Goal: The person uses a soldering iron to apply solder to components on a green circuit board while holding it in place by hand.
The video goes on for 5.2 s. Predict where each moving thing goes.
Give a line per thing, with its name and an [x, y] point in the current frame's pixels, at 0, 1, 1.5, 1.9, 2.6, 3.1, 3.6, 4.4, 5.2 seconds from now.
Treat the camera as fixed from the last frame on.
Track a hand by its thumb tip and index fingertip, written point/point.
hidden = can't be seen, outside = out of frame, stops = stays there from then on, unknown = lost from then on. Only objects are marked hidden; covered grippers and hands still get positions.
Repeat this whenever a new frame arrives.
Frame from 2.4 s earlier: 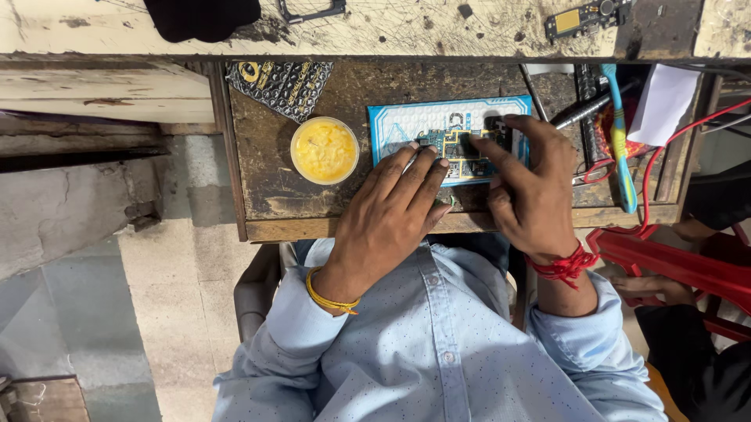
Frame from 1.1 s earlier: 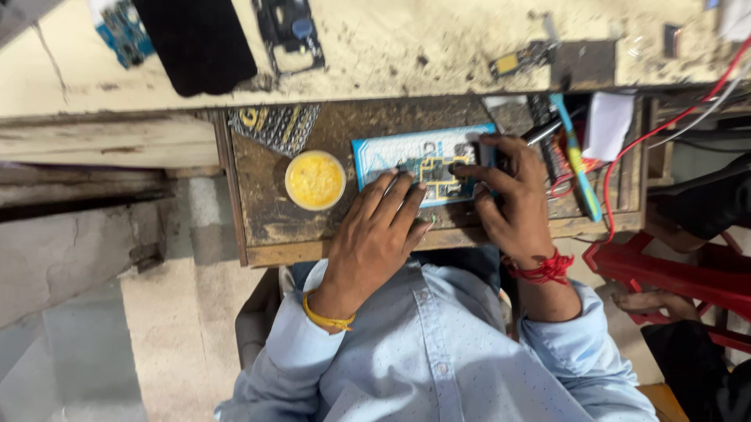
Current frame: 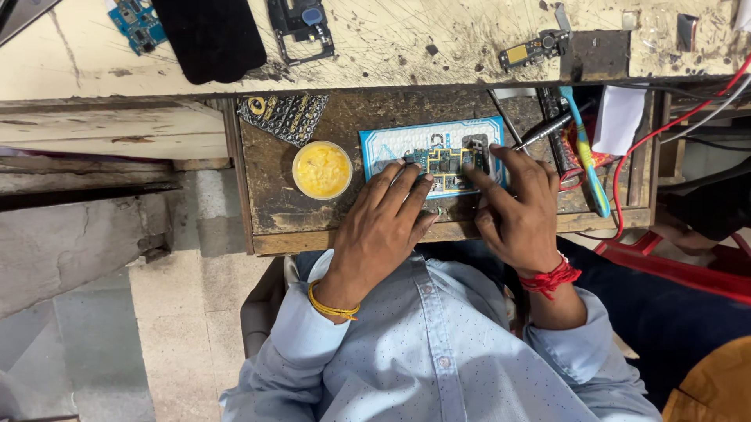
left hand: [435, 219]/[426, 179] [434, 219]/[426, 180] [433, 218]/[424, 177] [434, 216]/[425, 177] [434, 218]/[425, 177] [435, 217]/[426, 176] [434, 217]/[424, 176] [433, 218]/[425, 177] [337, 282]/[310, 247]
right hand: [485, 205]/[469, 165] [468, 195]/[473, 163] [464, 200]/[467, 168] [464, 202]/[467, 166] [459, 206]/[463, 169] [443, 200]/[452, 149] [456, 195]/[461, 158] [466, 221]/[474, 177] [705, 106]/[689, 117]

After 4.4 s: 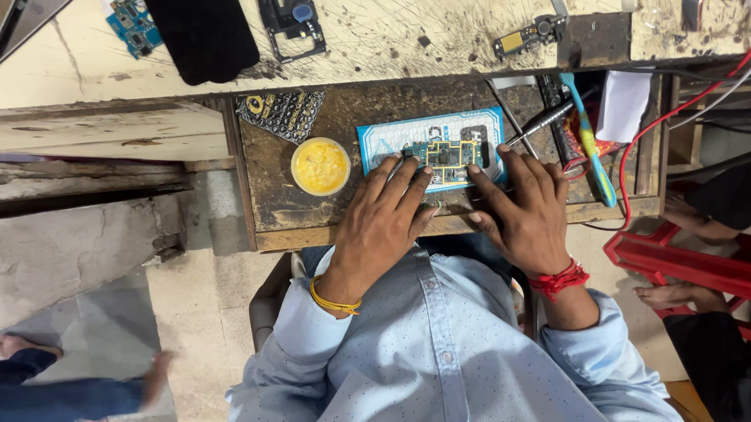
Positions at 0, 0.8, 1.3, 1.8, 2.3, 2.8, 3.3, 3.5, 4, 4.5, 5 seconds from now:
green circuit board with gold shield frames: [442, 162] [442, 162] [442, 162] [412, 186] [437, 163] [437, 159] stops
green-handled soldering iron: hidden hidden hidden hidden [551, 208] [546, 189] [534, 200] [529, 199] [526, 197] stops
left hand: [434, 213]/[426, 172] [341, 278]/[315, 244] [338, 294]/[308, 258] [402, 225]/[381, 167] [434, 196]/[402, 155] [435, 197]/[407, 152] [436, 198]/[407, 152] [436, 196]/[406, 149] [433, 194]/[409, 142] stops
right hand: [469, 214]/[476, 170] [719, 87]/[703, 100] [732, 117]/[712, 125] [683, 202]/[663, 199] [579, 221]/[566, 214] [579, 203]/[570, 183] [549, 201]/[546, 194] [540, 202]/[539, 195] [537, 202]/[539, 193] [534, 206]/[534, 193] [531, 204]/[532, 191]

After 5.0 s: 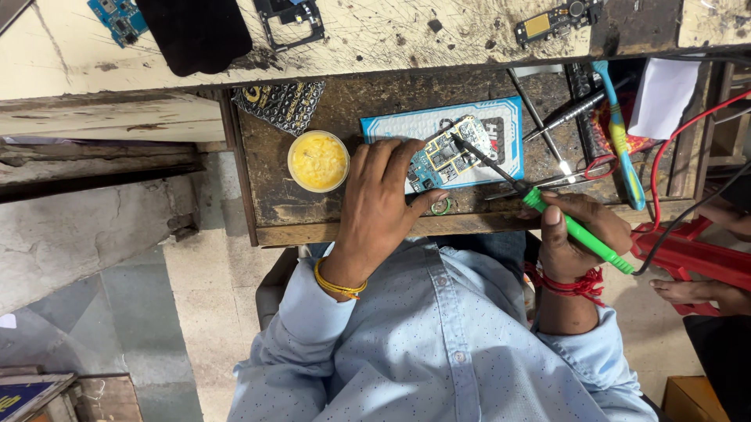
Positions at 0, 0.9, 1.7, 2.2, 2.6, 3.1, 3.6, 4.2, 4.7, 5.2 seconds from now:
green-handled soldering iron: [541, 203] [543, 204] [543, 203] [544, 204] [544, 205] [544, 204] [546, 204] [546, 202] [541, 204] [565, 209]
right hand: [550, 208]/[554, 192] [553, 211]/[555, 196] [555, 210]/[555, 196] [556, 207]/[555, 196] [557, 210]/[556, 197] [558, 209]/[555, 199] [555, 206]/[554, 197] [561, 208]/[558, 199] [552, 209]/[552, 197] [593, 217]/[584, 205]

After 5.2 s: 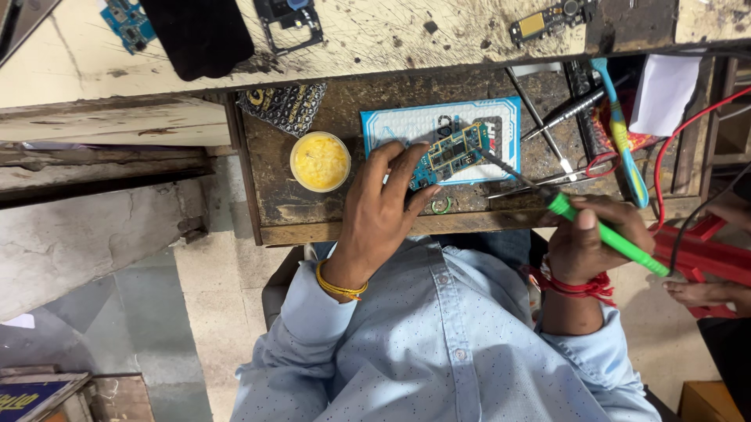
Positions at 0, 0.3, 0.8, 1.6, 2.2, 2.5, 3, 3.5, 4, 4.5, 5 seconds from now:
green-handled soldering iron: [568, 210] [553, 211] [552, 213] [551, 210] [549, 210] [548, 211] [545, 213] [544, 213] [547, 213] [544, 214] [541, 215]
right hand: [596, 218]/[588, 206] [572, 221]/[571, 209] [572, 221]/[569, 207] [564, 214]/[564, 203] [567, 217]/[567, 206] [566, 217]/[566, 205] [563, 217]/[561, 205] [559, 219]/[557, 207] [563, 216]/[563, 204] [563, 218]/[557, 204] [560, 220]/[555, 206]

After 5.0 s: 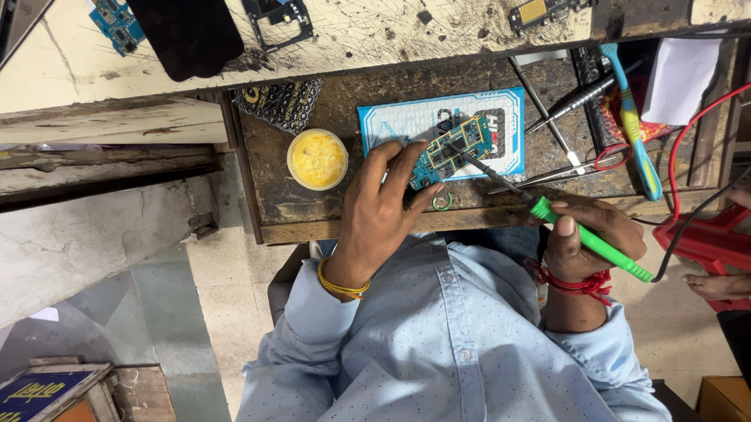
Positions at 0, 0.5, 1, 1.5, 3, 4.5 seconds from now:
green-handled soldering iron: [548, 212] [545, 212] [544, 211] [542, 210] [527, 216] [542, 216]
right hand: [568, 218]/[564, 202] [559, 219]/[558, 205] [559, 219]/[558, 203] [557, 217]/[555, 203] [535, 227]/[538, 209] [555, 226]/[557, 207]

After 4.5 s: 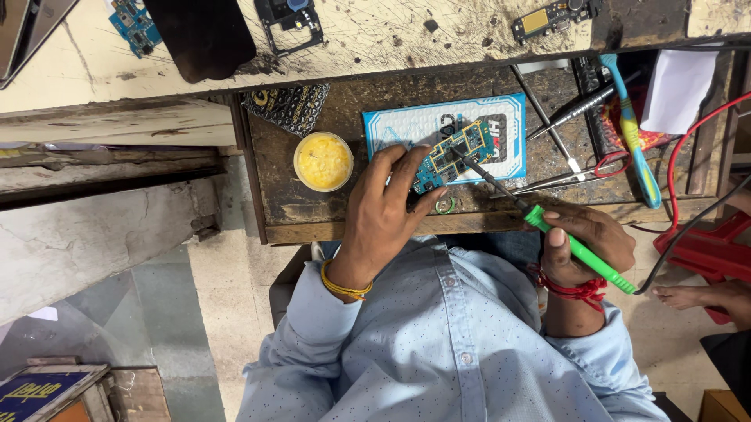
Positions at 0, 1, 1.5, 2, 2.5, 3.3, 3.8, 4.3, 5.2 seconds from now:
green-handled soldering iron: [542, 220] [543, 222] [546, 221] [547, 222] [545, 220] [551, 222] [550, 222] [552, 226] [558, 224]
right hand: [555, 231]/[557, 212] [555, 231]/[558, 214] [555, 228]/[557, 213] [559, 230]/[562, 213] [558, 230]/[557, 214] [570, 232]/[566, 213] [563, 232]/[566, 215] [569, 236]/[566, 218] [576, 232]/[573, 214]

